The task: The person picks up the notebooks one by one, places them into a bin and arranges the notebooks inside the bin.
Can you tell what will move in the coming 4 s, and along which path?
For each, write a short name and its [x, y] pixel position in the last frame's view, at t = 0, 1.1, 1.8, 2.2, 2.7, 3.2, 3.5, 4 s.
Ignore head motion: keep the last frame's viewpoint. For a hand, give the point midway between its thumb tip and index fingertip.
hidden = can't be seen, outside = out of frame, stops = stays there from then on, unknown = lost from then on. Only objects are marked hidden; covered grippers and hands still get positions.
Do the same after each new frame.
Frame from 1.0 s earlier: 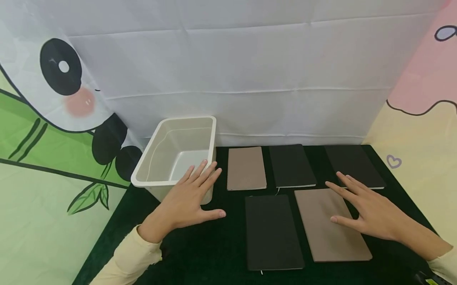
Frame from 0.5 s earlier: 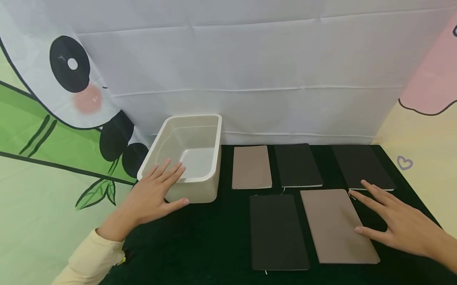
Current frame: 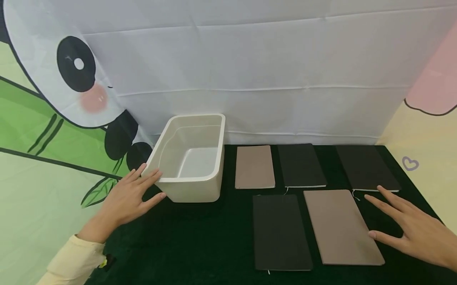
left hand: [158, 184] [150, 175] stops
right hand: [359, 213] [361, 221] [359, 231] [358, 237] [355, 246] [350, 245] [351, 246] [351, 242]

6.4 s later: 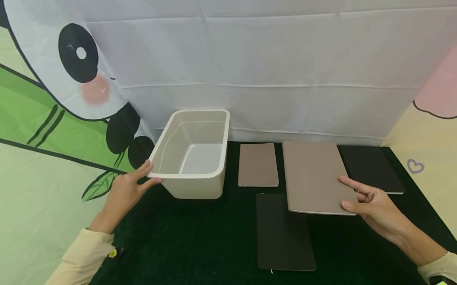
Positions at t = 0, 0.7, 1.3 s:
tan notebook: [317, 177] [290, 145] [260, 129]
right hand: [333, 189] [304, 157] [269, 138]

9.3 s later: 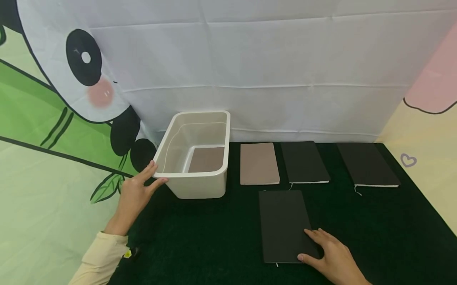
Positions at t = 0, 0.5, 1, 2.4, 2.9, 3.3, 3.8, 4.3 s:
black notebook: [286, 225] [286, 225] [285, 224] [284, 224] [283, 223] [282, 222] [290, 205] [292, 173]
right hand: [293, 243] [292, 243] [292, 241] [297, 233] [299, 227] [298, 224] [309, 209] [313, 179]

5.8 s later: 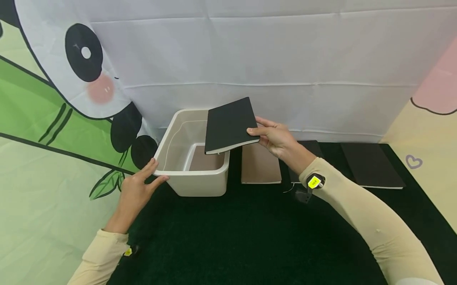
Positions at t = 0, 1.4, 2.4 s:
black notebook: [231, 125] [196, 139] [199, 150]
right hand: [245, 124] [203, 133] [198, 145]

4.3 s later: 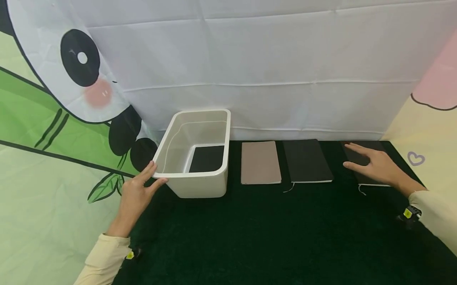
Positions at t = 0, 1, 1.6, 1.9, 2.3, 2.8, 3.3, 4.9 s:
black notebook: [366, 162] [366, 162] [366, 162] [373, 163] [373, 163] [373, 162] [372, 160] [374, 149]
right hand: [338, 155] [391, 171] [388, 174] [384, 174] [381, 174] [379, 169] [380, 163] [383, 157]

